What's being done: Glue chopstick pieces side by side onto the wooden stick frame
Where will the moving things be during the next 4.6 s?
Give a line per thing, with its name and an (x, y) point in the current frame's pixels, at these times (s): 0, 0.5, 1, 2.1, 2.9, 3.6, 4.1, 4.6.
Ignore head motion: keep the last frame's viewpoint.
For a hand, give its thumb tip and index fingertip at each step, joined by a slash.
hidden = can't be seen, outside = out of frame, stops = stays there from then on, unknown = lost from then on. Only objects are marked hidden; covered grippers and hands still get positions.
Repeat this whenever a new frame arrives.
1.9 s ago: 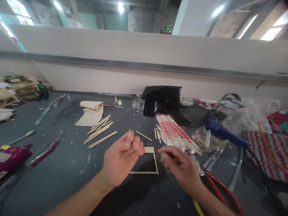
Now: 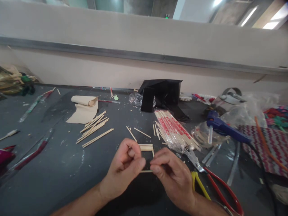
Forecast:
left hand: (141, 157)/(136, 155) (122, 128)/(124, 122) (142, 152)/(144, 134) (126, 134)/(126, 128) (133, 152)/(135, 147) (135, 152)/(135, 146) (125, 140)/(124, 140) (120, 152)/(121, 155)
right hand: (152, 163)/(153, 166) (160, 145)/(155, 154) (147, 159)/(142, 160) (222, 133)/(233, 118) (148, 148)/(149, 150) (149, 148)/(148, 150) (168, 143)/(163, 141) (159, 152)/(154, 153)

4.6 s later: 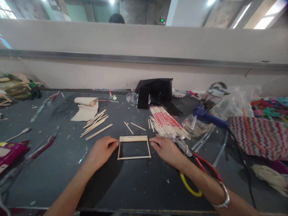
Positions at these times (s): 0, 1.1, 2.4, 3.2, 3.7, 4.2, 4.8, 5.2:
blue hot glue gun: (207, 117) (207, 117) (207, 117) (207, 117) (218, 116) (170, 138) (167, 138) (167, 138)
left hand: (118, 142)/(120, 145) (113, 137)/(112, 141) (108, 124)/(101, 134) (109, 121)/(105, 132) (109, 123)/(109, 124) (108, 123)/(106, 123) stops
right hand: (153, 142)/(148, 143) (152, 140)/(151, 144) (155, 135)/(158, 142) (215, 114)/(230, 100) (210, 119)/(215, 109) (172, 139)/(169, 148) (170, 138)/(167, 148) (169, 138)/(167, 148)

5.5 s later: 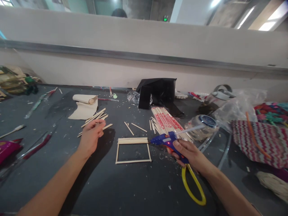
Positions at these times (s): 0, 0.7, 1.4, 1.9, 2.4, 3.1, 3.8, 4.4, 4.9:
blue hot glue gun: (170, 141) (170, 141) (177, 136) (137, 140) (135, 140) (134, 140) (134, 141) (135, 141) (180, 126)
left hand: (107, 123)/(105, 123) (107, 123)/(105, 123) (106, 123)/(105, 123) (106, 122)/(104, 123) (106, 123)/(104, 123) (106, 123)/(105, 123) (106, 123)/(105, 123) (106, 123)/(104, 123) (98, 123)/(99, 122)
right hand: (172, 142)/(169, 152) (173, 142)/(171, 153) (182, 137)/(175, 147) (140, 138)/(138, 152) (138, 140)/(137, 153) (136, 140)/(136, 153) (136, 140)/(138, 153) (137, 140)/(138, 153) (181, 134)/(176, 135)

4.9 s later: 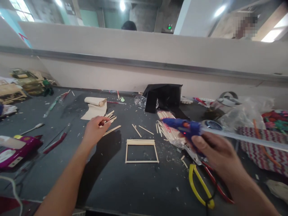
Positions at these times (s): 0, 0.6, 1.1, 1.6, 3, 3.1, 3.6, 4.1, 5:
blue hot glue gun: (189, 128) (225, 122) (224, 124) (225, 127) stops
wooden chopstick piece: (109, 131) (110, 131) (131, 133) (144, 147) (139, 146) (139, 146) (139, 146) (141, 145) (141, 144)
left hand: (110, 123)/(110, 122) (106, 134)/(105, 135) (125, 136)/(124, 138) (138, 147)/(138, 150) (128, 141)/(131, 139) (128, 141)/(131, 139) (129, 142)/(131, 140) (133, 149)/(134, 138) (133, 146)/(133, 140)
right hand: (190, 135)/(184, 137) (219, 125)/(224, 117) (219, 126)/(221, 118) (162, 152)/(155, 148) (149, 146)/(150, 149) (149, 146)/(150, 150) (150, 145)/(150, 147) (158, 142)/(156, 139) (154, 145)/(153, 143)

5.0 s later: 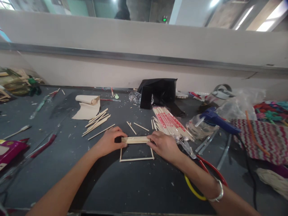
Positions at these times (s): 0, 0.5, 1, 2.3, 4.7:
left hand: (127, 144)/(128, 138) (125, 143)/(126, 135) (125, 144)/(126, 138) (126, 144)/(126, 140) (96, 118)/(96, 120)
right hand: (149, 142)/(148, 140) (156, 137)/(153, 135) (149, 143)/(148, 140) (147, 141)/(147, 140) (160, 129)/(156, 133)

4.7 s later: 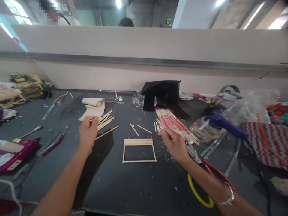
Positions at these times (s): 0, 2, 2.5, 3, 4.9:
blue hot glue gun: (225, 123) (216, 128) (176, 145) stops
left hand: (101, 119)/(100, 121) (105, 120)/(108, 121) unknown
right hand: (162, 131)/(159, 135) (211, 128)/(203, 131) (177, 144)/(175, 156) stops

